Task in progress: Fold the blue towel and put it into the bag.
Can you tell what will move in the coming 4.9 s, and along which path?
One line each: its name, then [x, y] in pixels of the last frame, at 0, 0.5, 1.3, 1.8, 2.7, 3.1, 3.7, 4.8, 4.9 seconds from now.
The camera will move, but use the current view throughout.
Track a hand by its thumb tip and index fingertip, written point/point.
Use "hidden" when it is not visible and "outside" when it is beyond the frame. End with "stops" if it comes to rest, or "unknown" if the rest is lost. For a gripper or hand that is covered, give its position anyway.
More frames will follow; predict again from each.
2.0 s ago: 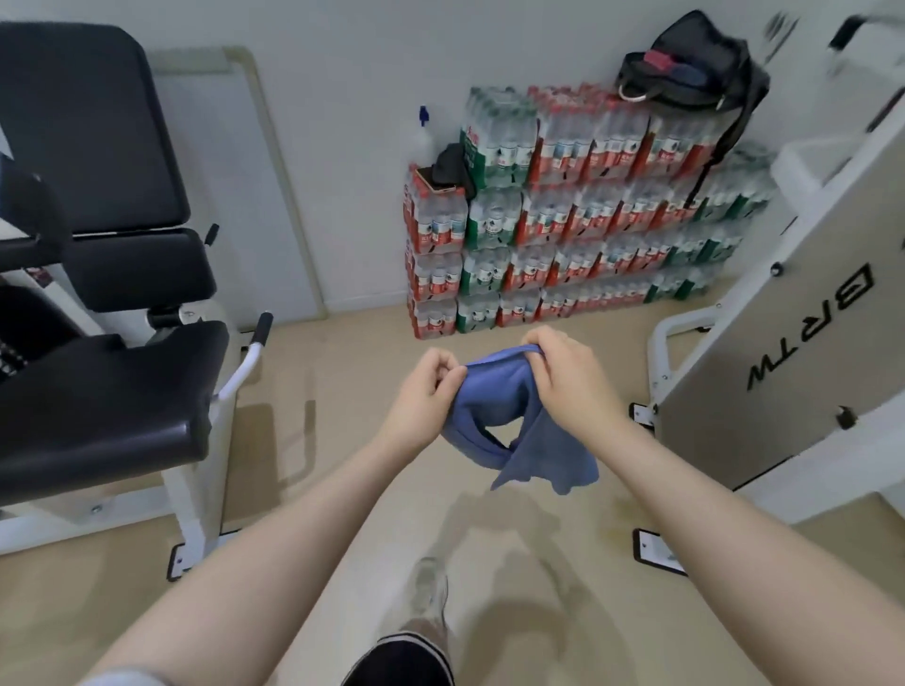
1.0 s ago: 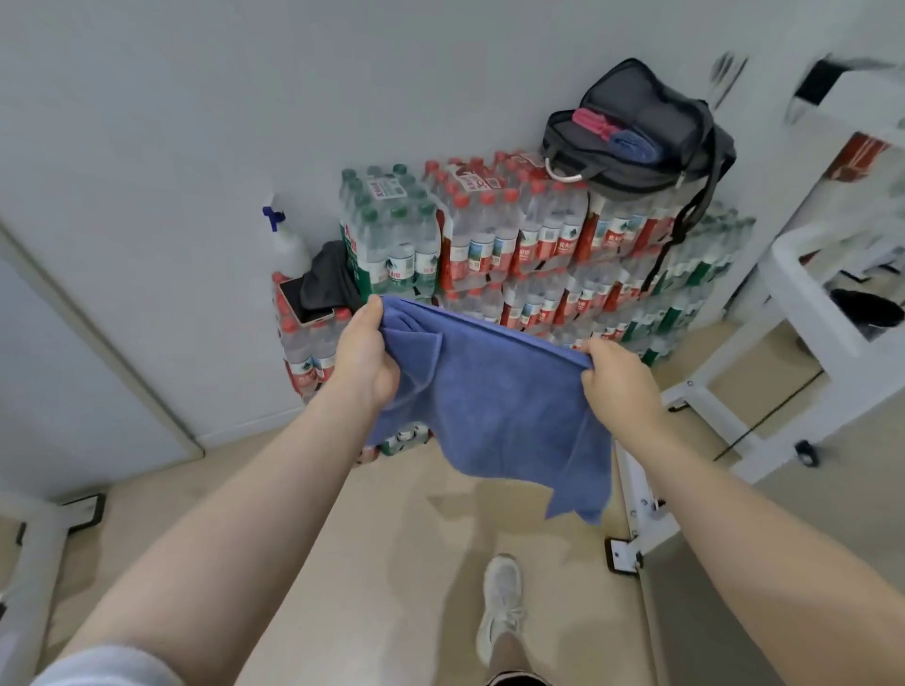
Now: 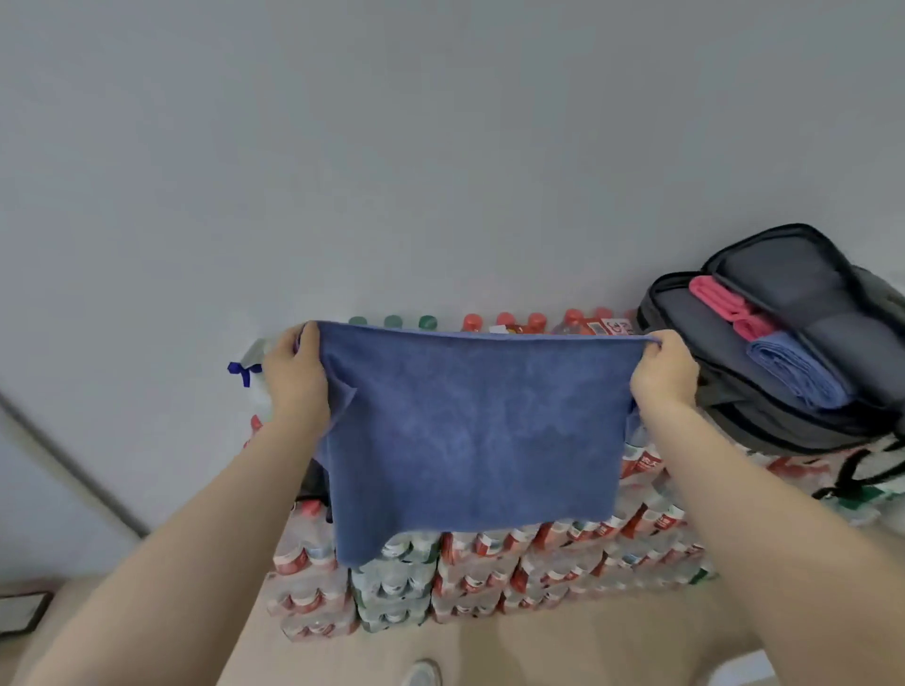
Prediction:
blue towel with logo: [478, 429] [464, 380] [473, 379] [522, 363] [484, 401] [444, 400] [428, 377] [486, 350] [507, 346]
left hand: [307, 328]/[322, 335] [341, 294]/[340, 307] [637, 378]/[621, 390] [657, 349]/[655, 360] [302, 428]/[303, 442] [316, 426]/[332, 447] [297, 356]/[299, 353] [388, 307]/[394, 309] [442, 301]/[452, 300]
right hand: [660, 346]/[643, 342] [584, 293]/[580, 305] [608, 311]/[609, 307] [616, 282]/[637, 282] [367, 337]/[356, 347] [326, 353]/[311, 367] [315, 337]/[309, 351] [401, 227]/[409, 237] [456, 240]/[454, 236]

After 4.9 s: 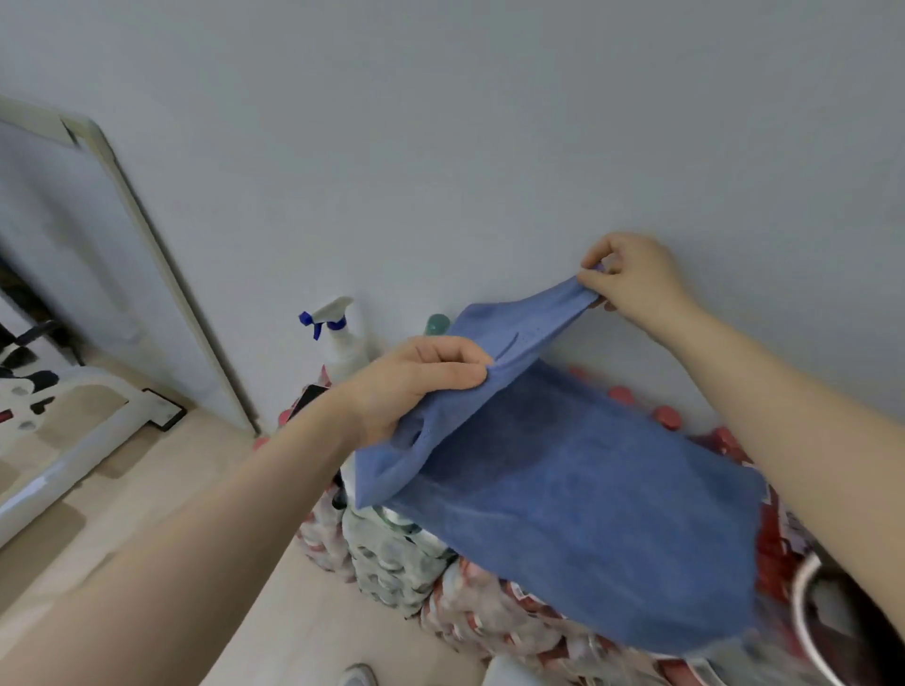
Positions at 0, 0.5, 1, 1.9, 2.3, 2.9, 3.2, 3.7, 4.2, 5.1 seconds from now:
blue towel with logo: [566, 467] [610, 486] [614, 551] [596, 506] [611, 503] [527, 627] [482, 596] [509, 447] [490, 451] [507, 459]
left hand: [484, 373]/[489, 385] [740, 600]/[754, 625] [718, 518]/[721, 550] [657, 433]/[635, 420] [552, 398]/[526, 387] [383, 420]/[370, 443] [366, 394]/[363, 379] [437, 294]/[446, 294] [494, 378]/[500, 344] [346, 464]/[351, 451]
right hand: [581, 276]/[579, 270] [752, 461]/[766, 466] [740, 472]/[735, 470] [771, 434]/[789, 431] [825, 415]/[834, 416] [869, 682]/[861, 654] [731, 544]/[734, 516] [668, 381]/[665, 379] [510, 376]/[536, 346] [630, 591]/[633, 590]

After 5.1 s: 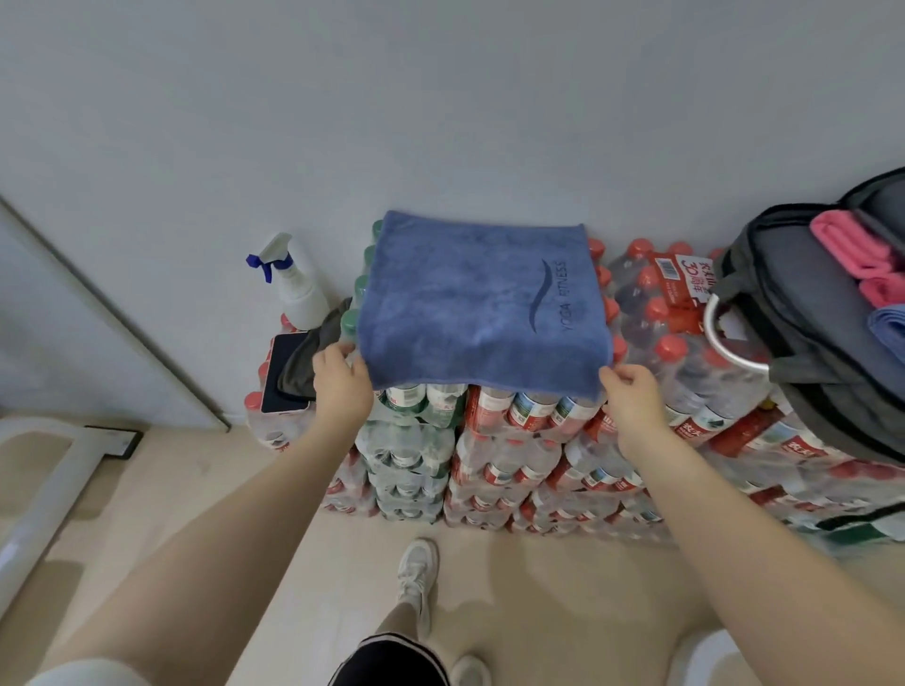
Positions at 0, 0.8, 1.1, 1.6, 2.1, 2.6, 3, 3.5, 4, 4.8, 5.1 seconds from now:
blue towel with logo: [485, 304] [479, 307] [484, 310] [499, 334] [507, 311] [493, 305] [493, 291] [494, 296] [490, 279] [496, 278] [479, 273]
left hand: [352, 353]/[351, 349] [366, 348]/[375, 344] [362, 359]/[374, 355] [347, 399]/[369, 357] [373, 287]/[358, 318] [410, 250]/[401, 256] [415, 230]/[411, 229] [412, 238]/[403, 238] [407, 218]/[393, 202] [502, 280]/[465, 221] [545, 298]/[530, 240]
right hand: [602, 365]/[604, 367] [589, 366]/[578, 366] [607, 370]/[597, 371] [662, 364]/[650, 366] [631, 297]/[629, 308] [584, 272]/[583, 253] [582, 247]/[582, 246] [580, 249]/[579, 250] [571, 234]/[588, 215] [577, 264]/[609, 266] [567, 275]/[576, 276]

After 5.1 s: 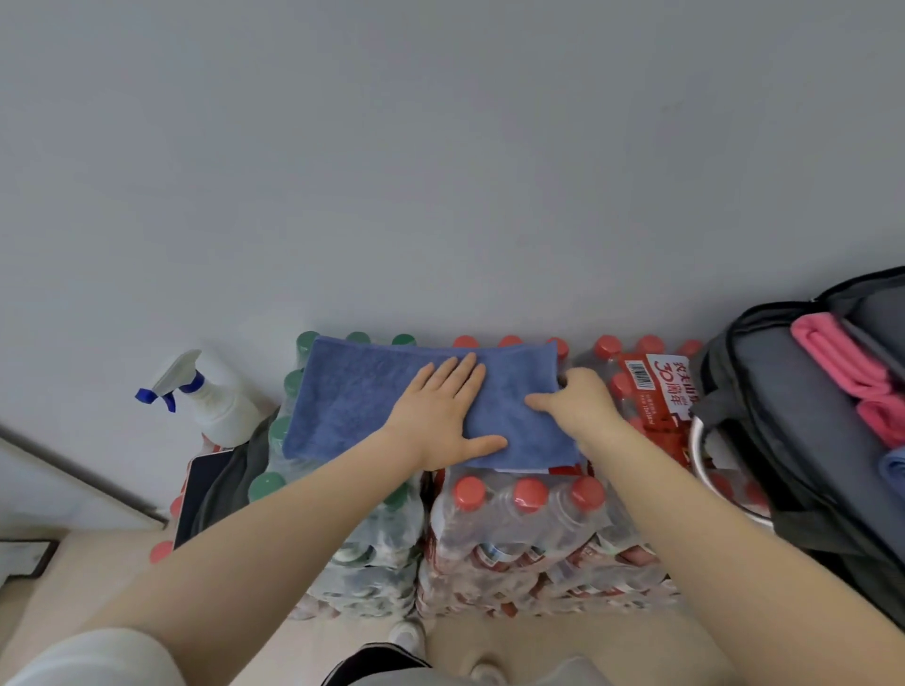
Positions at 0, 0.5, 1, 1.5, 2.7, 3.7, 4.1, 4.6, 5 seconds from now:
blue towel with logo: [424, 402] [535, 402] [539, 412] [512, 407] [526, 405] [507, 397] [519, 400] [531, 387] [702, 433]
left hand: [504, 436]/[482, 357] [597, 428]/[584, 371] [558, 362]/[527, 349] [476, 359]/[469, 322] [538, 380]/[533, 329] [525, 456]/[491, 348] [508, 480]/[531, 378] [523, 409]/[545, 393] [703, 391]/[709, 326]
right hand: [528, 399]/[538, 397] [643, 360]/[640, 326] [598, 381]/[587, 353] [526, 401]/[531, 352] [547, 381]/[531, 369] [517, 386]/[524, 346] [543, 379]/[534, 354] [539, 460]/[546, 383] [733, 395]/[790, 359]

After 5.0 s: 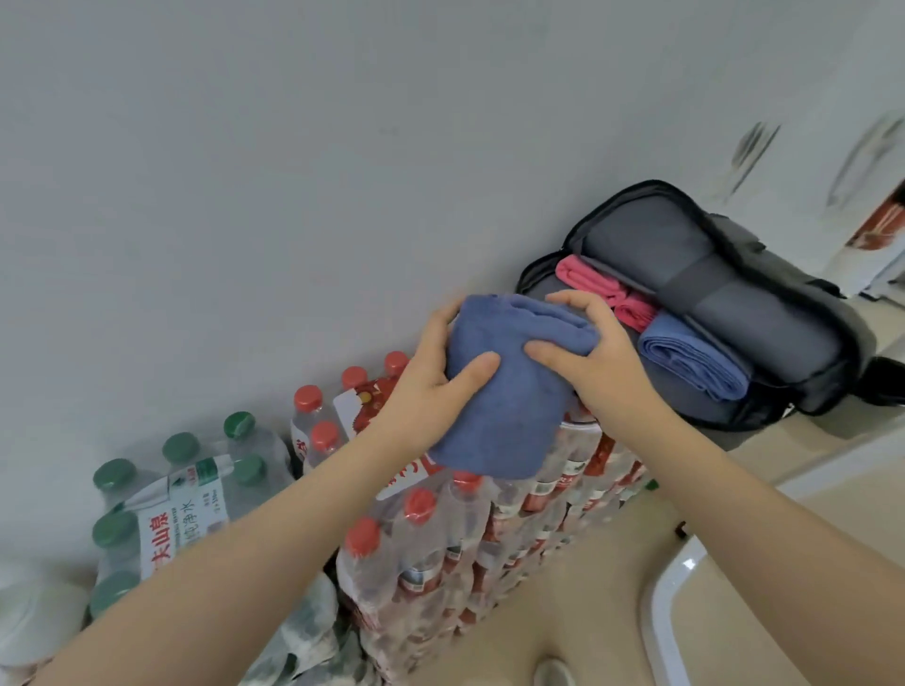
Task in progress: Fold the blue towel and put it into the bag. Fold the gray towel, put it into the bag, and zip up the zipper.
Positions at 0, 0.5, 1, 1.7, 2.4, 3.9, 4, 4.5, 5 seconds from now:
blue towel with logo: [512, 382] [578, 314] [615, 287] [623, 301] [605, 301] stops
dark gray backpack: [696, 311] [737, 314] [724, 318] [706, 311] [688, 304] hidden hidden hidden hidden
left hand: [496, 349]/[481, 297] [570, 309]/[541, 263] [621, 282]/[569, 254] [668, 325]/[642, 275] [584, 328]/[555, 311] unknown
right hand: [523, 342]/[545, 299] [638, 270]/[629, 247] [692, 244]/[677, 203] [671, 267]/[674, 239] [628, 300]/[640, 277] unknown

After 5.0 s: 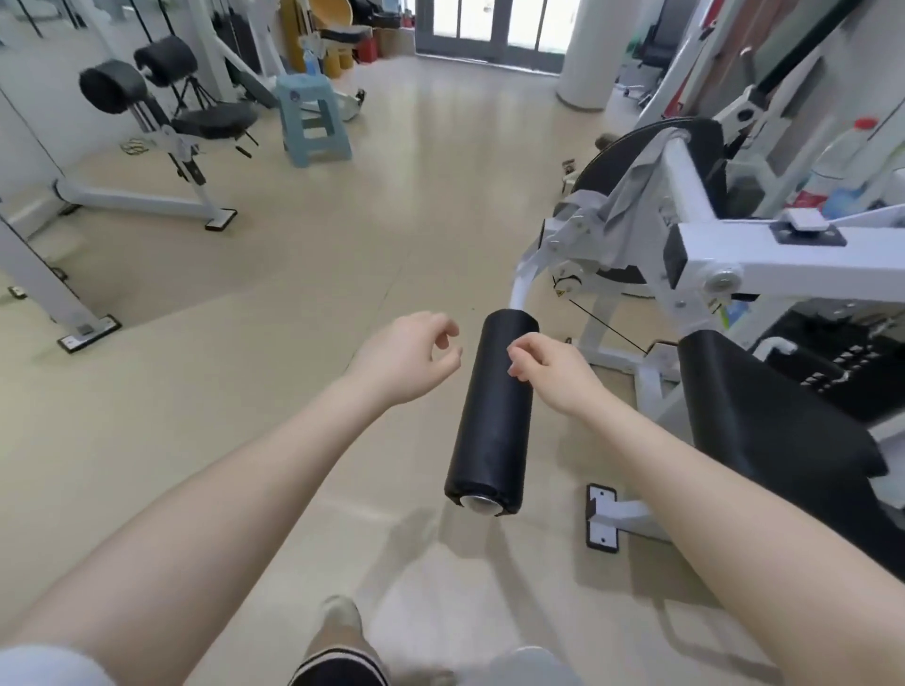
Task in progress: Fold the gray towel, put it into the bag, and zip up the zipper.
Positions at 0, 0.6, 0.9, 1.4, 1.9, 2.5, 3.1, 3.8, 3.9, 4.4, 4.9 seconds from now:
gray towel: [632, 191] [632, 191] [632, 191] [619, 194] [536, 164] [449, 231] [428, 404] outside outside outside hidden
left hand: [456, 342]/[455, 331] [482, 162]/[491, 165] [548, 129]/[557, 133] [593, 116]/[602, 122] [532, 111]/[533, 109] [459, 194]/[457, 173] [417, 347]/[414, 344] outside outside unknown
right hand: [514, 347]/[504, 356] [527, 185]/[524, 190] [605, 131]/[612, 132] [656, 134]/[660, 130] [538, 103]/[543, 84] [441, 149]/[451, 134] [414, 412]/[446, 409] outside outside unknown

